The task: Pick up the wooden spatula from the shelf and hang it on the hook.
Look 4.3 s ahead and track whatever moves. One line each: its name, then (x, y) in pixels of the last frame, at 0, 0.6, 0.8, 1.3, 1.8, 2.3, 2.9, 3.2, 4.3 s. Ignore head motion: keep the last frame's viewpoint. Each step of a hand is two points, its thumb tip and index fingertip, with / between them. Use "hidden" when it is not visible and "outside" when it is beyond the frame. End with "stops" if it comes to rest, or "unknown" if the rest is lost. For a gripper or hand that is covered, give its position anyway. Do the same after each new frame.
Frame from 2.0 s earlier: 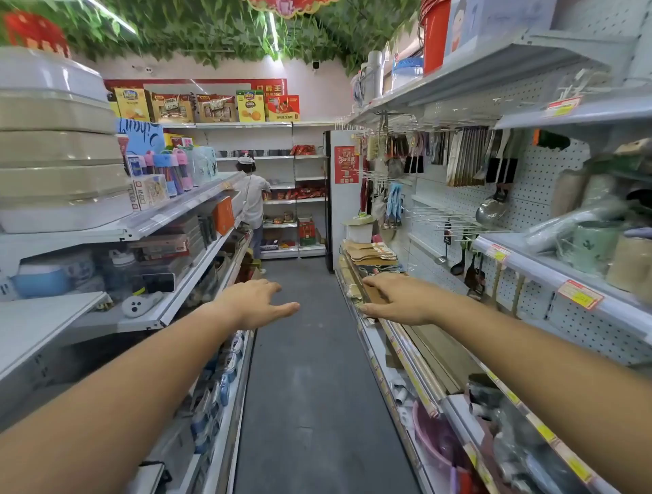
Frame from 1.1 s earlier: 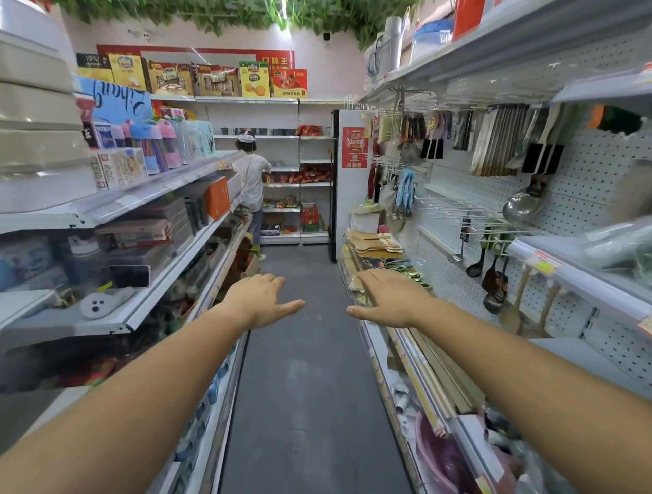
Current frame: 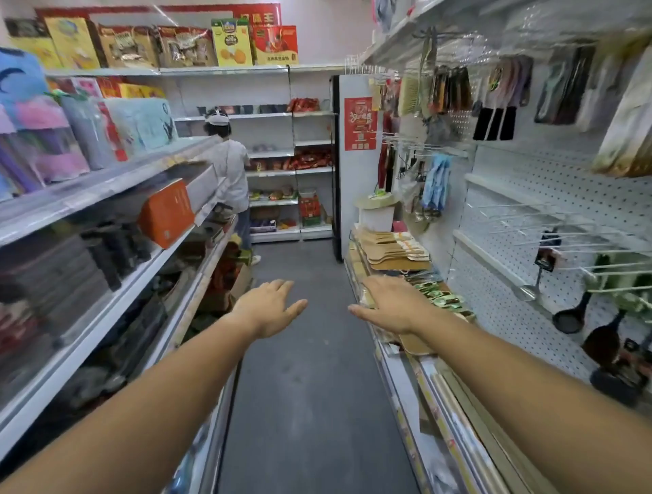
wooden spatula with white label: hidden hidden hidden hidden hidden hidden (382, 226) (382, 226) (392, 252)
left hand: (307, 300)/(290, 279) (294, 241)/(285, 229) (292, 225)/(284, 215) (314, 202)/(308, 199) (324, 194)/(321, 192) (325, 189)/(324, 188) (356, 199)/(357, 199) (365, 207)/(369, 209) (377, 239)/(378, 238)
right hand: (349, 305)/(362, 275) (321, 245)/(330, 234) (316, 231)/(325, 220) (330, 206)/(339, 200) (338, 197)/(345, 193) (339, 196)/(348, 195) (363, 204)/(373, 205) (372, 214)/(381, 218) (382, 250)/(384, 256)

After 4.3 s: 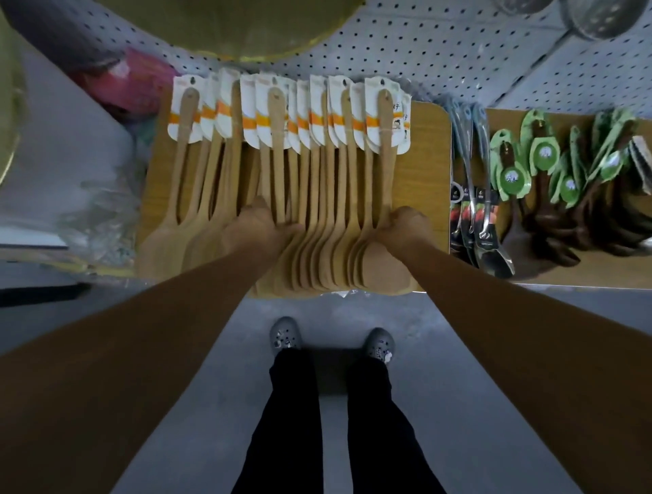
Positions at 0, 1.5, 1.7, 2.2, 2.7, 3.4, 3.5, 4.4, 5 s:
wooden spatula with white label: (385, 194) (423, 219) (468, 245) outside outside outside outside outside outside
wooden spatula with white label: (278, 188) (247, 204) (271, 208) (611, 332) outside outside outside outside outside
left hand: (300, 222)/(265, 209) (257, 232)/(241, 217) (273, 265)/(267, 241) (549, 406)/(588, 374) outside outside outside outside outside
right hand: (367, 228)/(386, 227) (408, 270)/(411, 255) (437, 307)/(448, 276) outside outside outside outside outside outside

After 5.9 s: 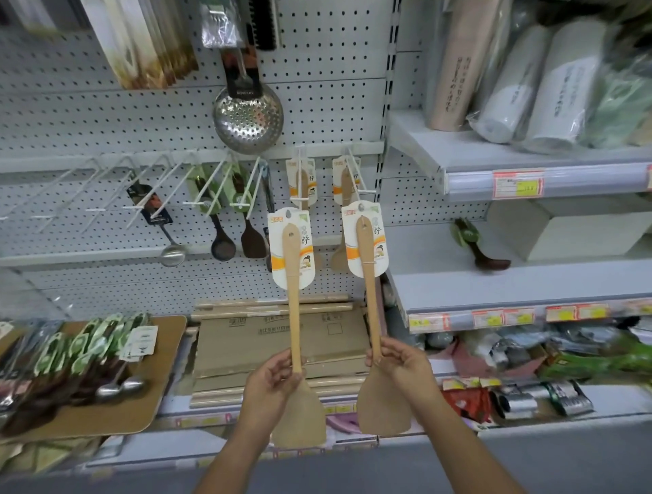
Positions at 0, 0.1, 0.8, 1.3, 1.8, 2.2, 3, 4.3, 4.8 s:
wooden spatula with white label: (373, 318) (371, 313) (356, 247) (351, 229) (346, 210) stops
wooden spatula with white label: (294, 326) (294, 322) (299, 314) (298, 310) (305, 307) (308, 308) (309, 297) (309, 242) (308, 231)
left hand: (302, 377)/(298, 352) (301, 374)/(296, 349) (295, 363)/(297, 342) (289, 360)/(293, 339) (303, 354)/(305, 337) (305, 353)/(310, 342) (305, 335)/(307, 325) (304, 259)/(306, 259) (307, 232)/(312, 234)
right hand: (377, 360)/(372, 347) (374, 354)/(369, 343) (351, 280)/(346, 279) (345, 262)/(343, 266) (304, 259)/(308, 245) (307, 264)/(310, 251) (307, 256)/(310, 245) unknown

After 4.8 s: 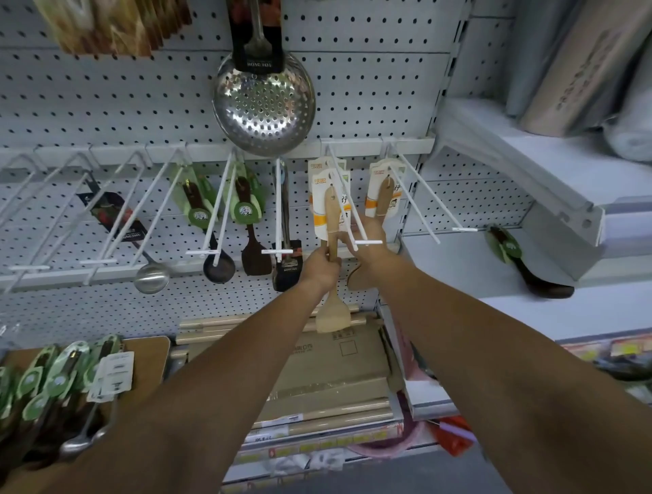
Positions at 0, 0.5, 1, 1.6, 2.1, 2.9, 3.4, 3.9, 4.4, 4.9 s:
left hand: (336, 255)/(340, 256) (311, 272)/(313, 272) (113, 407)/(73, 400) outside outside outside outside outside outside outside
right hand: (338, 240)/(343, 235) (340, 256)/(340, 247) (204, 349)/(215, 312) outside outside outside outside outside outside outside

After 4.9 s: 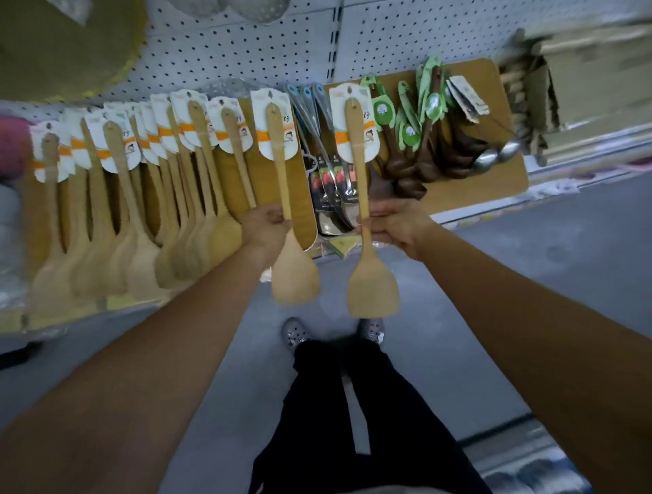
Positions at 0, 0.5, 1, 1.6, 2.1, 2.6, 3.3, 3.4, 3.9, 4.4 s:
wooden spatula with white label: (363, 202) outside outside outside outside outside outside outside outside outside
wooden spatula with white label: (284, 196) (528, 236) outside outside outside outside outside outside outside outside
left hand: (291, 224)/(289, 212) (522, 293)/(543, 259) outside outside outside outside outside outside outside outside
right hand: (366, 226)/(363, 216) (618, 305)/(627, 282) outside outside outside outside outside outside outside outside

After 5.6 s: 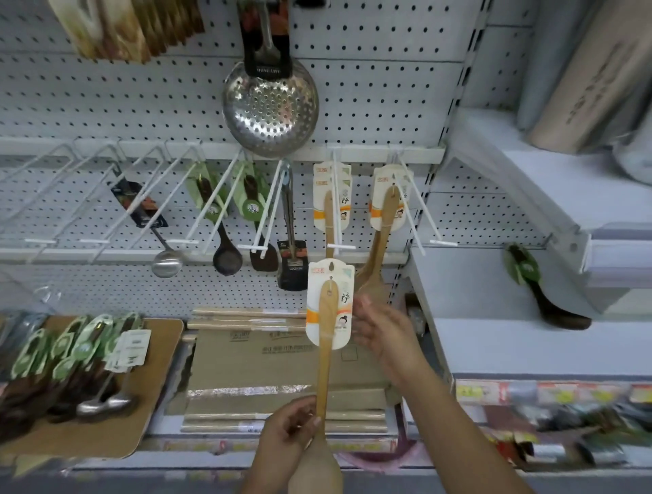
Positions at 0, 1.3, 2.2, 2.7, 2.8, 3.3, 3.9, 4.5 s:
wooden spatula with white label: (323, 377) (339, 382) (333, 299) (330, 248) (330, 247) (330, 235) (321, 242) hidden
left hand: (320, 424)/(321, 401) (336, 424)/(338, 405) (328, 337)/(330, 328) (325, 281)/(327, 279) (322, 279)/(326, 279) (326, 272)/(326, 276) (187, 342)/(165, 334) outside
right hand: (359, 302)/(348, 303) (345, 323)/(346, 308) (338, 251)/(347, 243) (336, 206)/(340, 204) (335, 204)/(338, 203) (336, 224)/(341, 234) (228, 329)/(239, 301) outside

